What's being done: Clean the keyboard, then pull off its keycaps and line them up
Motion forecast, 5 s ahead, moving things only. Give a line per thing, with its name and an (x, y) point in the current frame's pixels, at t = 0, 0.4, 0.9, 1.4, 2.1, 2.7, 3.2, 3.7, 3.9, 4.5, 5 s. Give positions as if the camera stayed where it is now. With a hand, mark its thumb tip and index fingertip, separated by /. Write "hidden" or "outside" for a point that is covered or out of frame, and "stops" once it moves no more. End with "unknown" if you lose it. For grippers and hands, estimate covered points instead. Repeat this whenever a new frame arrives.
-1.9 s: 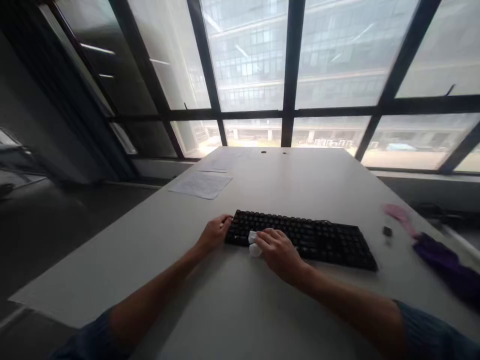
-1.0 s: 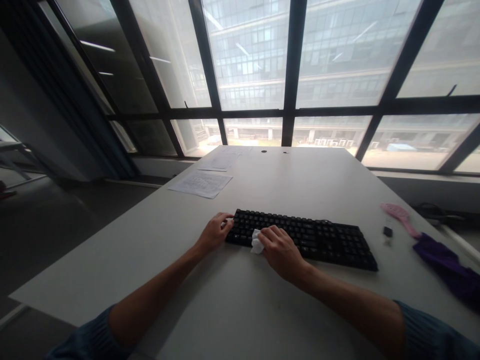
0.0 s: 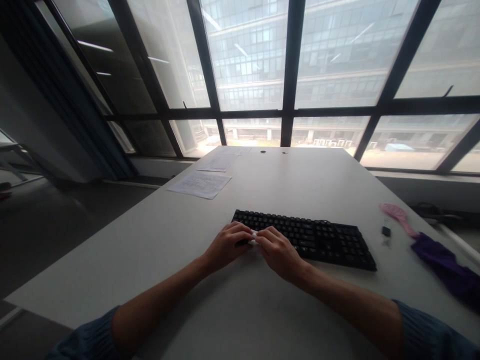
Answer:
white cleaning wipe: (253, 239) (257, 239) (257, 241) (259, 239) (258, 238) (258, 243) (251, 241) (240, 227) (239, 227) (233, 220) (236, 215)
left hand: (253, 245)/(255, 241) (234, 223)/(237, 221) (232, 219)/(236, 216) (232, 219)/(236, 217) (232, 219)/(236, 217) (232, 219)/(236, 217) (231, 218)/(234, 216) (235, 231)/(237, 225) (236, 234)/(235, 230) (228, 227)/(231, 221) (228, 227)/(230, 221)
right hand: (259, 244)/(252, 244) (258, 247)/(261, 249) (260, 245)/(258, 246) (261, 239)/(261, 241) (259, 243)/(255, 236) (261, 246)/(259, 246) (254, 241)/(252, 242) (241, 227)/(239, 224) (239, 226)/(240, 221) (235, 217)/(236, 221) (241, 211)/(239, 215)

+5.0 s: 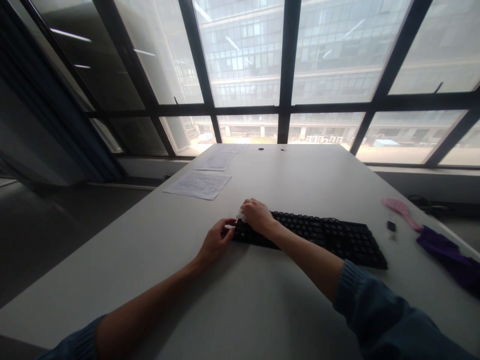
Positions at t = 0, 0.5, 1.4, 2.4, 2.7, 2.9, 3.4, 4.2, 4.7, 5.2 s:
white cleaning wipe: (241, 215) (245, 214) (268, 219) (278, 214) (270, 219) (277, 215) (275, 217) (274, 219) (275, 222) (277, 223)
right hand: (246, 211)/(244, 215) (249, 211)/(249, 215) (278, 218)/(272, 219) (286, 216)/(281, 218) (276, 217)/(271, 219) (283, 216)/(280, 219) (284, 218)/(280, 220) (279, 215)/(277, 219) (281, 218)/(278, 219) (282, 220)/(279, 221)

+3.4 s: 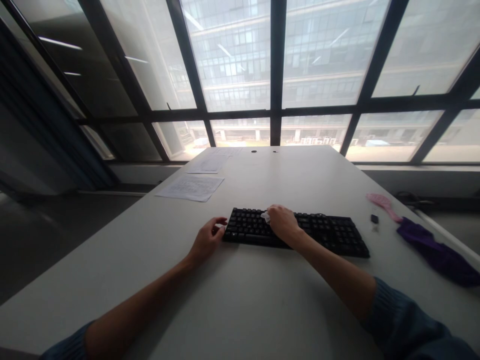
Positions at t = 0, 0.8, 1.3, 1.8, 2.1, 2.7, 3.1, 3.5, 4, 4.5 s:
white cleaning wipe: (265, 216) (264, 218) (265, 221) (267, 221) (253, 229) (241, 239) (253, 230) (255, 232) (264, 229) (283, 229)
left hand: (226, 227)/(227, 221) (225, 227)/(227, 221) (225, 226)/(227, 221) (225, 227)/(227, 221) (226, 227)/(228, 221) (236, 238)/(239, 236) (233, 232)/(236, 222) (229, 228)/(233, 221) stops
right hand: (274, 216)/(270, 219) (268, 214)/(267, 217) (270, 216)/(268, 217) (272, 218)/(269, 219) (256, 226)/(253, 224) (243, 242)/(238, 240) (260, 230)/(256, 233) (263, 230)/(258, 232) (272, 230)/(267, 228) (286, 229)/(283, 229)

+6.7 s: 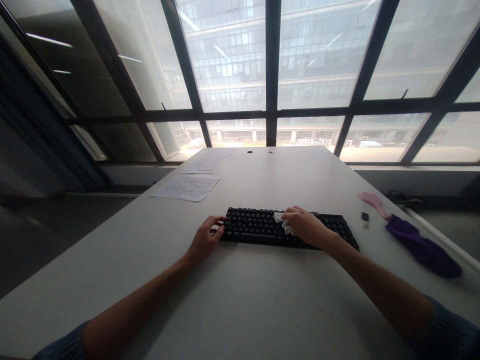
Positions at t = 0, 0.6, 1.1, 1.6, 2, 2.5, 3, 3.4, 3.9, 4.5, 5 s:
white cleaning wipe: (283, 222) (288, 219) (286, 220) (285, 220) (281, 223) (280, 223) (280, 223) (256, 245) (272, 237) (322, 221) (343, 225)
left hand: (223, 226)/(226, 221) (224, 226)/(226, 221) (223, 227)/(226, 221) (223, 226)/(227, 221) (223, 226)/(227, 221) (223, 226)/(227, 221) (224, 228)/(228, 221) (245, 249)/(249, 233) (264, 235)/(269, 237) (317, 225)/(319, 228) (318, 232)/(324, 235)
right hand: (293, 223)/(282, 224) (296, 219)/(289, 220) (295, 220)/(286, 221) (294, 222)/(283, 222) (289, 222)/(280, 223) (287, 221)/(278, 221) (288, 220)/(277, 220) (265, 244)/(255, 245) (277, 237)/(268, 236) (330, 221)/(317, 221) (349, 223)/(342, 221)

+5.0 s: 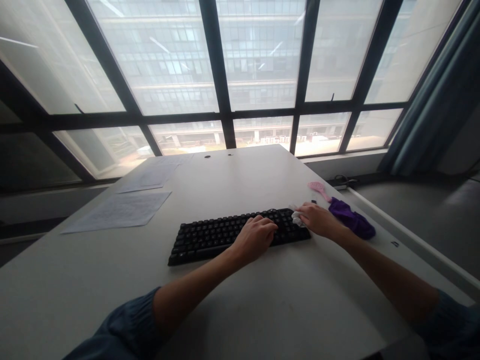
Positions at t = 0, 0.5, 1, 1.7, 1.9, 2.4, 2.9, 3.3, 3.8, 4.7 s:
white cleaning wipe: (297, 217) (275, 215) (273, 209) (265, 220) (269, 219) (266, 214) (260, 219) (267, 206) (260, 201) (263, 195)
left hand: (274, 231)/(280, 232) (270, 213)/(266, 206) (257, 208)/(259, 199) (252, 198)/(255, 192) (264, 215)/(256, 193) (250, 195)/(247, 205) (252, 197)/(249, 188) (251, 202)/(249, 206) (245, 195)/(248, 182) (240, 189)/(241, 193)
right hand: (301, 214)/(296, 214) (272, 215)/(274, 206) (281, 204)/(281, 192) (272, 213)/(268, 208) (275, 205)/(272, 206) (274, 205)/(275, 206) (268, 197)/(272, 206) (277, 190)/(272, 188) (277, 195)/(271, 184) (284, 184)/(278, 178)

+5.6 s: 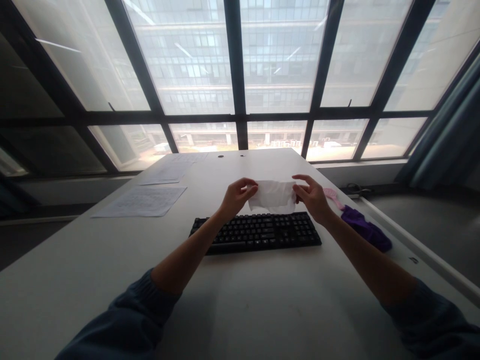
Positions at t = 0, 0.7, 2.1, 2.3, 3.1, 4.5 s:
white cleaning wipe: (272, 196) (266, 198) (287, 198) (312, 183) (298, 190) (297, 187)
pink hairbrush: (332, 196) (332, 196) (332, 196) (332, 196) (332, 196) (298, 174)
left hand: (257, 188)/(256, 188) (265, 193)/(259, 185) (244, 186)/(244, 182) (222, 188)/(223, 185) (198, 208)/(200, 207) (199, 238)/(203, 213)
right hand: (293, 187)/(292, 180) (275, 208)/(276, 187) (296, 186)/(299, 185) (315, 169)/(318, 169) (307, 185)/(305, 184) (296, 181)/(301, 181)

